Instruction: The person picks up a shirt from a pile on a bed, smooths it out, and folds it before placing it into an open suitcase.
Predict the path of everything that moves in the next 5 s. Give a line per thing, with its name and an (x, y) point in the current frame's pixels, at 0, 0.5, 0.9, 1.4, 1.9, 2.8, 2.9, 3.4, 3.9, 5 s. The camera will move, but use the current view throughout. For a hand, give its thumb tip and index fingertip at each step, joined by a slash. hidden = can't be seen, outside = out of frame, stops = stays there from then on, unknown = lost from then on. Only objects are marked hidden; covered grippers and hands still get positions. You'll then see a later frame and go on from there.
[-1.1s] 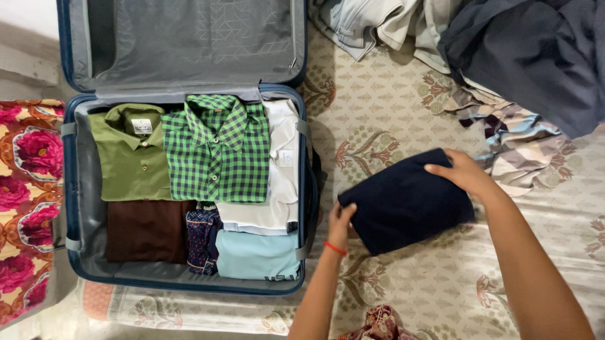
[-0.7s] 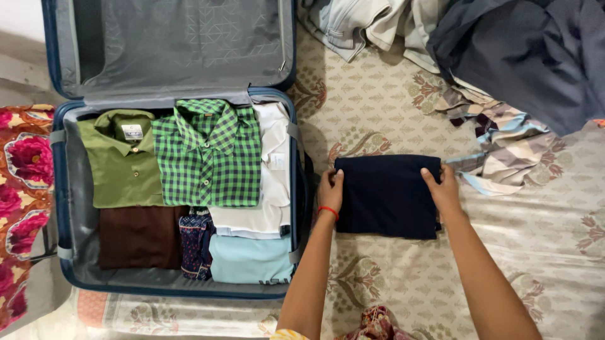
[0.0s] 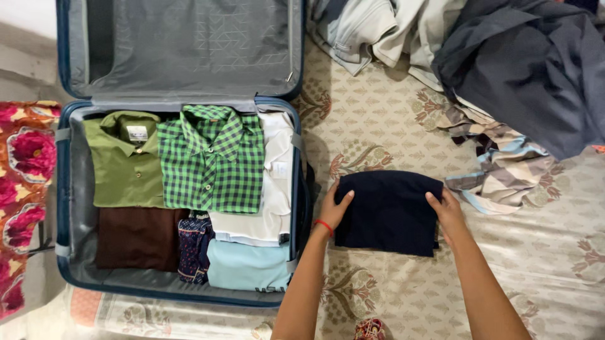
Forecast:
folded navy garment: (388, 212) (399, 229) (435, 295) outside outside (202, 235) (198, 237) (192, 226) (188, 222) (164, 258)
left hand: (353, 192)/(340, 179) (354, 196)/(350, 188) (367, 237)/(370, 226) (367, 312)/(374, 299) (297, 321)/(302, 306) (196, 271)/(201, 257) (202, 270)/(206, 256) (210, 268)/(210, 253) (201, 191)/(202, 183) (156, 268)/(161, 253)
right hand: (426, 193)/(427, 185) (444, 210)/(440, 205) (512, 269)/(497, 254) outside/(547, 333) outside/(461, 314) (194, 183)/(198, 169) (186, 194)/(186, 176) (194, 256)/(206, 227) (181, 265)/(174, 236) (171, 299)/(148, 289)

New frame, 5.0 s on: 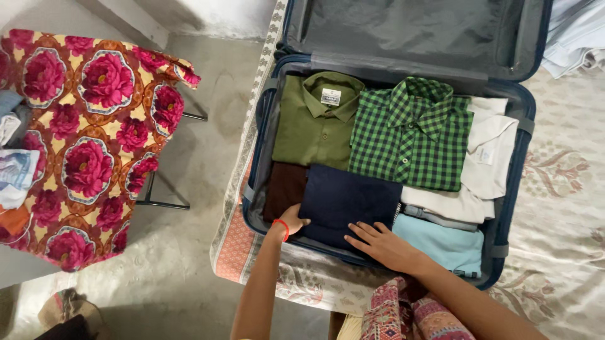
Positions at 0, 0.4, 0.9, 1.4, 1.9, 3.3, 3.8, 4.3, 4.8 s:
left hand: (311, 220)/(310, 207) (310, 223)/(306, 204) (312, 227)/(306, 207) (348, 202)/(330, 174) (357, 202)/(337, 171) (374, 232)/(367, 189) (421, 216)/(420, 175) (520, 242)/(533, 197) outside
right hand: (370, 248)/(347, 233) (372, 249)/(349, 238) (386, 209)/(389, 190) (356, 215)/(368, 190) (361, 214)/(378, 190) (394, 240)/(412, 209) (453, 235)/(480, 206) (567, 268)/outside outside

